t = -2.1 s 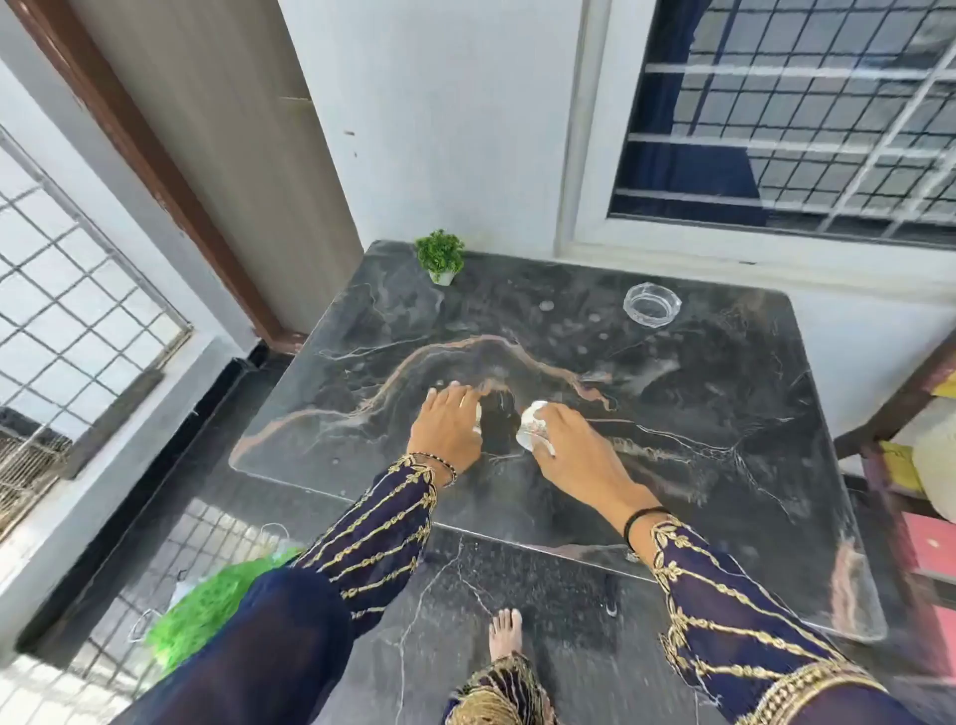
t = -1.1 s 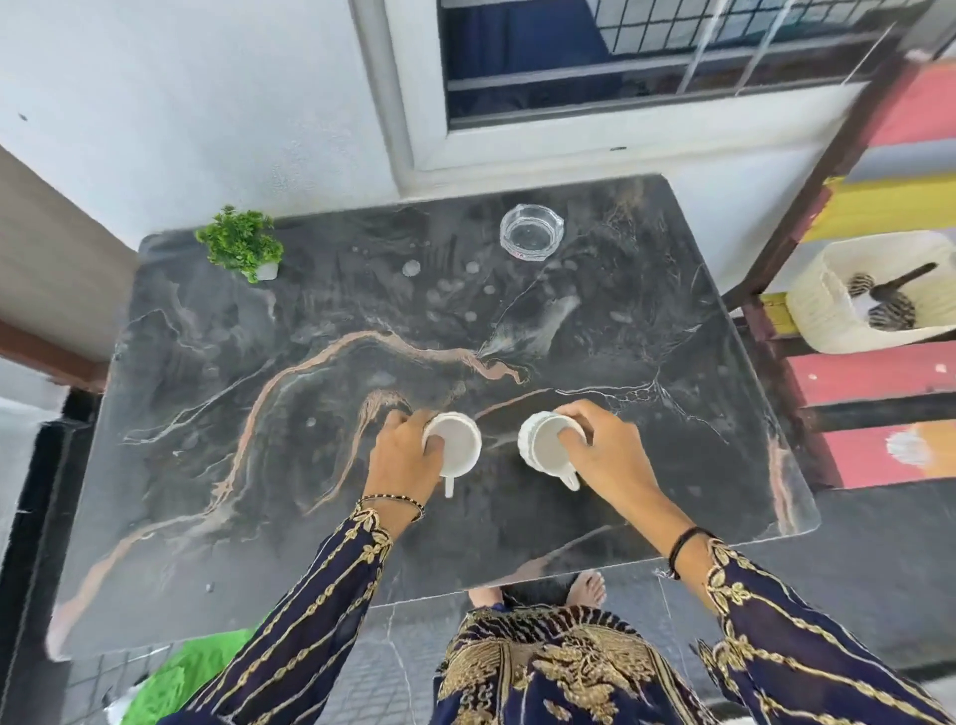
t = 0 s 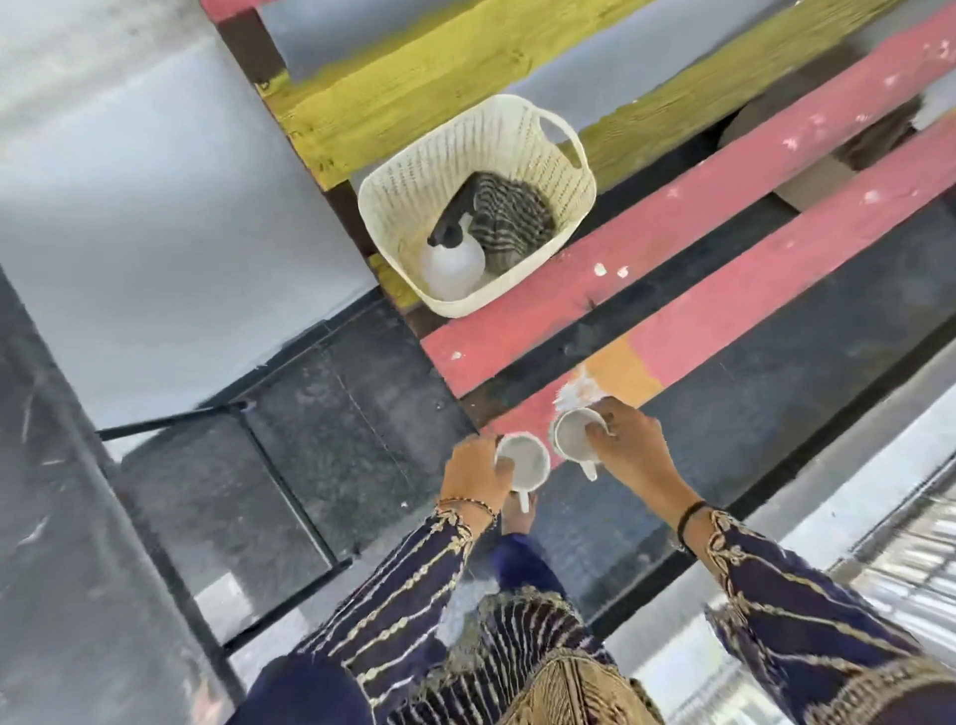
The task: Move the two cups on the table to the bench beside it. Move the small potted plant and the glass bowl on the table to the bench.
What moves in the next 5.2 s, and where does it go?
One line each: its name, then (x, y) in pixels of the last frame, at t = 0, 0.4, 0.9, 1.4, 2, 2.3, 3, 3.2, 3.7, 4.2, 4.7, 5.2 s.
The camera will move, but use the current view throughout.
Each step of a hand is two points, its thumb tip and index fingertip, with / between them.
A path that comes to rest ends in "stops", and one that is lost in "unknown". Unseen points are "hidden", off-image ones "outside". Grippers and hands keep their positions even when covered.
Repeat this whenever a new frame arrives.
white ceramic cup: (523, 462) (532, 446) stops
white ceramic cup: (578, 435) (588, 418) (572, 402) (588, 408) stops
small green potted plant: outside outside outside outside outside outside outside outside outside (348, 416) (597, 334) (599, 330)
clear glass bowl: outside outside outside outside outside outside outside outside outside (460, 395) (667, 348) (655, 359)
left hand: (503, 459)/(502, 444) (515, 444)/(511, 424) (498, 434)/(468, 409) outside outside outside outside outside outside (345, 419)/(319, 404) (599, 338)/(591, 327) (603, 335)/(599, 322)
right hand: (597, 429)/(590, 419) (604, 407)/(597, 398) (552, 392)/(556, 370) outside outside outside outside outside outside (496, 403)/(515, 427) (695, 367)/(703, 371) (681, 375)/(686, 377)

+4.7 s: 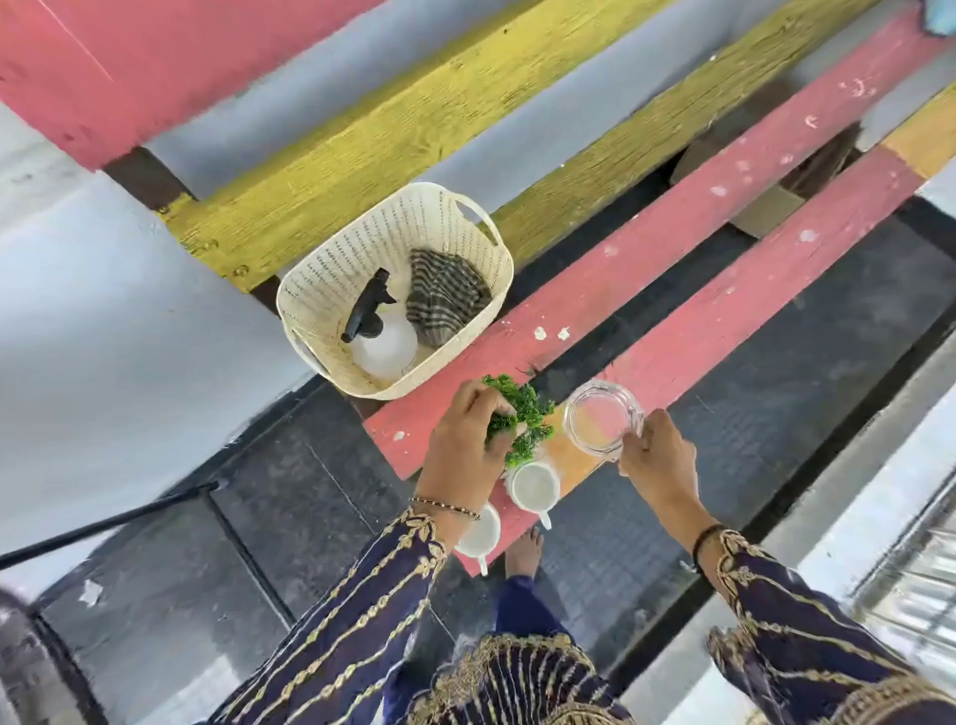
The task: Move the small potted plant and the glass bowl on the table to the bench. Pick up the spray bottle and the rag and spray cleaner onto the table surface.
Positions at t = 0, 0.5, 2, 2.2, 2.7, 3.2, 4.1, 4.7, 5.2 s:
small green potted plant: (517, 419) (528, 408) (564, 289) (564, 289) (564, 289) (564, 289) (564, 289) (564, 289) hidden
clear glass bowl: (602, 419) (601, 423) (566, 403) hidden hidden hidden hidden hidden hidden
white spray bottle with black trigger: (381, 335) (381, 335) (381, 335) (381, 335) (380, 320) (429, 257) (306, 231) hidden hidden
checkered rag: (445, 294) (445, 294) (445, 294) (445, 294) (445, 294) (442, 321) (287, 330) hidden hidden
left hand: (513, 427)/(505, 416) (530, 414)/(524, 401) (462, 291)/(470, 283) (366, 308)/(377, 297) (313, 349)/(321, 335) (423, 313)/(397, 316) (232, 269)/(258, 244) unknown
right hand: (634, 435)/(641, 440) (629, 437)/(634, 439) (482, 310)/(477, 292) (395, 327)/(401, 292) (368, 303)/(388, 281) (401, 188)/(405, 210) (213, 50)/(226, 109) unknown

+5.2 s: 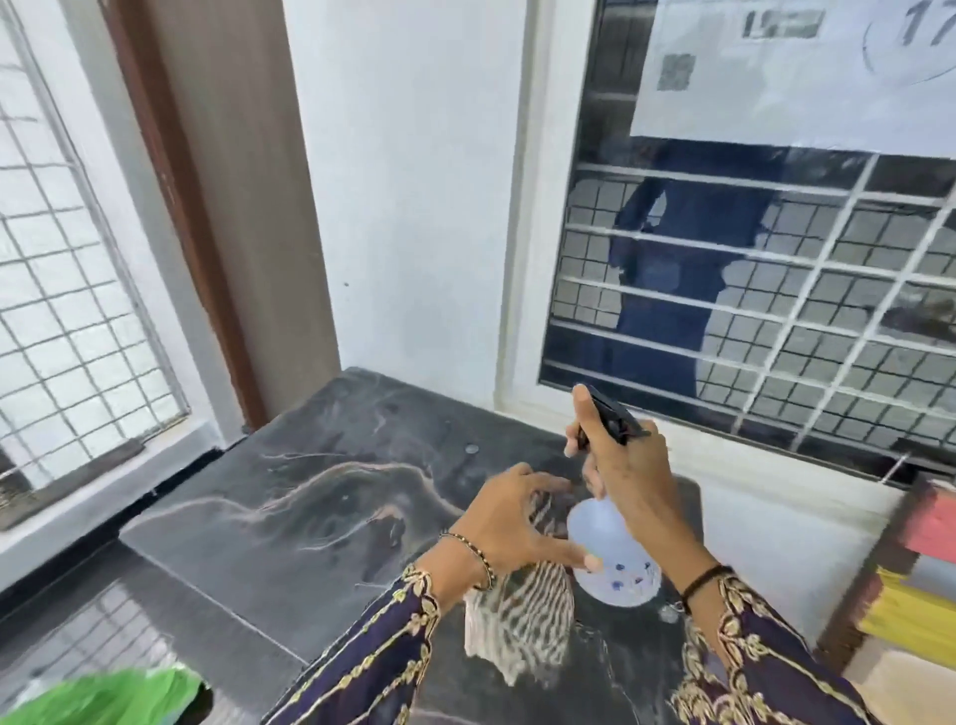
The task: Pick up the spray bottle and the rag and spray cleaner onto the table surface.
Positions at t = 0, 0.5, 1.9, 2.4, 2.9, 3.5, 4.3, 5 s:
white spray bottle with black trigger: (612, 535) (405, 451) (335, 504) (265, 565) (331, 668) (444, 555) (557, 485) (649, 590)
checkered rag: (521, 605) (241, 476) (76, 470) outside (79, 539) (273, 479) (420, 425) (434, 462)
left hand: (599, 561)/(575, 481) (299, 436)/(294, 437) (136, 438)/(137, 438) (79, 465)/(79, 465) (164, 472)/(168, 472) (319, 442)/(316, 443) (435, 413)/(432, 411) (459, 432)/(456, 432)
right hand: (581, 389)/(570, 443) (381, 373)/(396, 417) (328, 433)/(341, 471) (243, 491)/(270, 534) (330, 546)/(360, 596) (436, 469)/(450, 511) (554, 417)/(560, 454) (671, 493)/(672, 541)

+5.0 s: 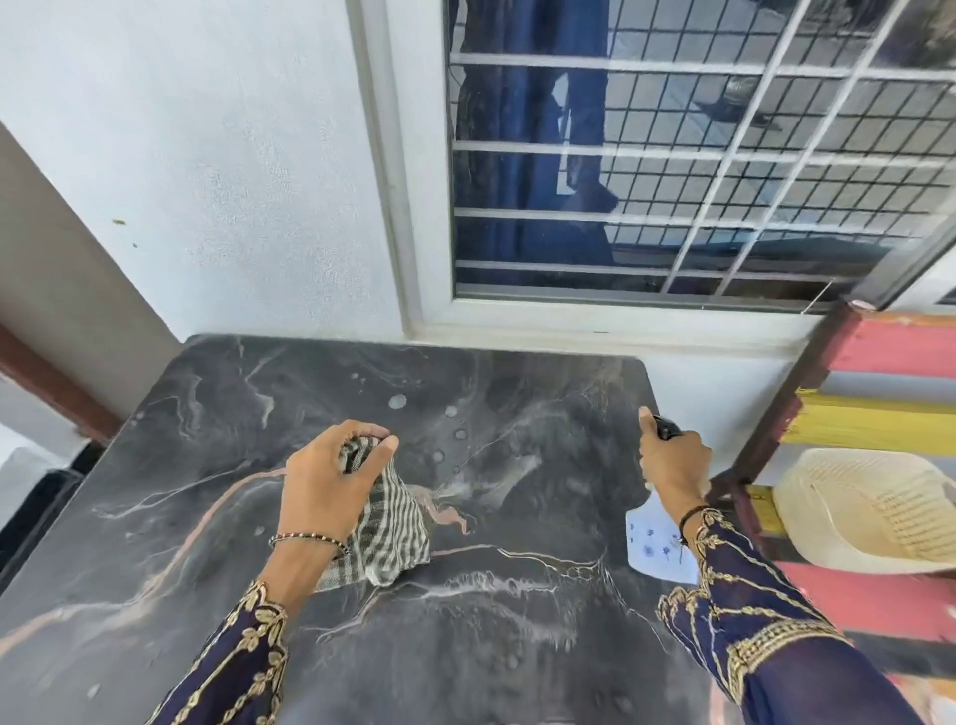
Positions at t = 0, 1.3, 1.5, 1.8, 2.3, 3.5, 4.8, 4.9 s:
white spray bottle with black trigger: (660, 532) outside outside outside (788, 670) (858, 500) outside outside
checkered rag: (381, 522) outside outside outside (603, 605) (794, 478) (540, 625) (473, 642)
left hand: (394, 438)/(389, 439) outside outside outside (617, 503)/(608, 502) (797, 436)/(794, 434) (511, 624)/(500, 584) (439, 670)/(424, 624)
right hand: (646, 405)/(652, 450) outside outside (410, 659)/(451, 689) (670, 499)/(660, 540) (820, 490)/(865, 490) (571, 568)/(562, 550) (508, 588)/(501, 586)

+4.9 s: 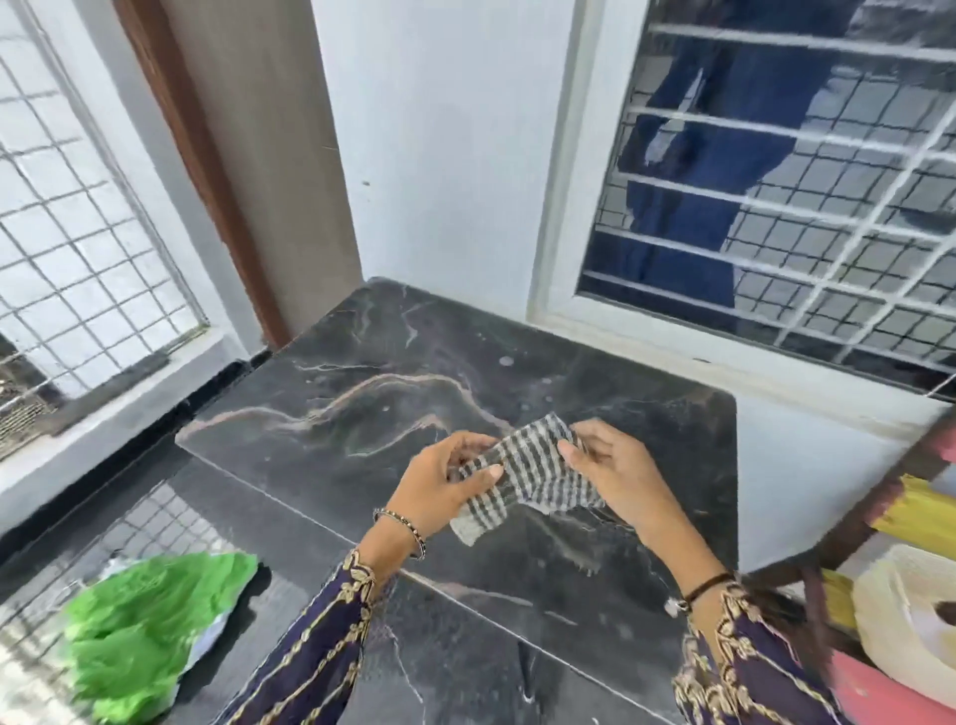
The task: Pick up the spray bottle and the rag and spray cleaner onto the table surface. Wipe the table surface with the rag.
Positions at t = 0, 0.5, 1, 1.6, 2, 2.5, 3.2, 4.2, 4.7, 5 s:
checkered rag: (526, 471) (340, 474) (318, 443) (295, 413) (232, 426) (242, 423) (316, 352) (387, 300) (406, 320) (354, 371)
left hand: (501, 469)/(498, 446) (296, 470)/(295, 458) (217, 430)/(221, 425) (175, 402)/(184, 398) (152, 400)/(161, 397) (181, 405)/(190, 401) (281, 363)/(285, 360) (325, 376)/(330, 342) (327, 375)/(326, 331) (303, 363)/(311, 351)
right hand: (559, 452)/(556, 445) (339, 414)/(341, 409) (278, 435)/(314, 419) (258, 410)/(277, 391) (197, 453)/(196, 424) (196, 443)/(197, 425) (292, 356)/(278, 345) (368, 294)/(365, 283) (383, 316)/(381, 303) (324, 371)/(318, 356)

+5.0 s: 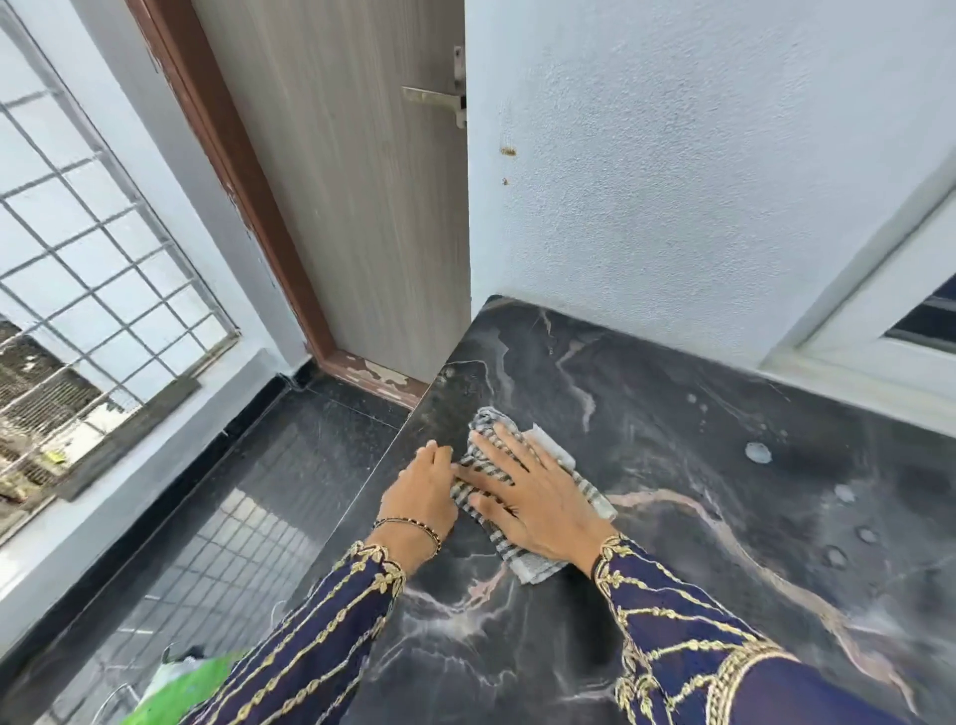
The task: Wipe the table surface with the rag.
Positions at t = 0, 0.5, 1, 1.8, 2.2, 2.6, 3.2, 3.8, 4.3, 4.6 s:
checkered rag: (527, 493) outside (618, 586) (620, 369) (747, 413) (720, 478) outside outside (812, 567) (789, 465)
left hand: (444, 486)/(449, 457) (438, 643)/(443, 613) (542, 596)/(539, 567) (581, 527)/(538, 449) (583, 534)/(534, 449) (589, 537)/(556, 446) (570, 723)/(586, 689) outside/(707, 705) (739, 552)/(729, 523) (779, 558)/(686, 440)
right hand: (478, 496)/(459, 463) outside (569, 591)/(536, 555) (587, 361)/(573, 337) (710, 399)/(693, 370) (671, 469)/(654, 431) outside outside (760, 563)/(721, 524) (748, 460)/(715, 432)

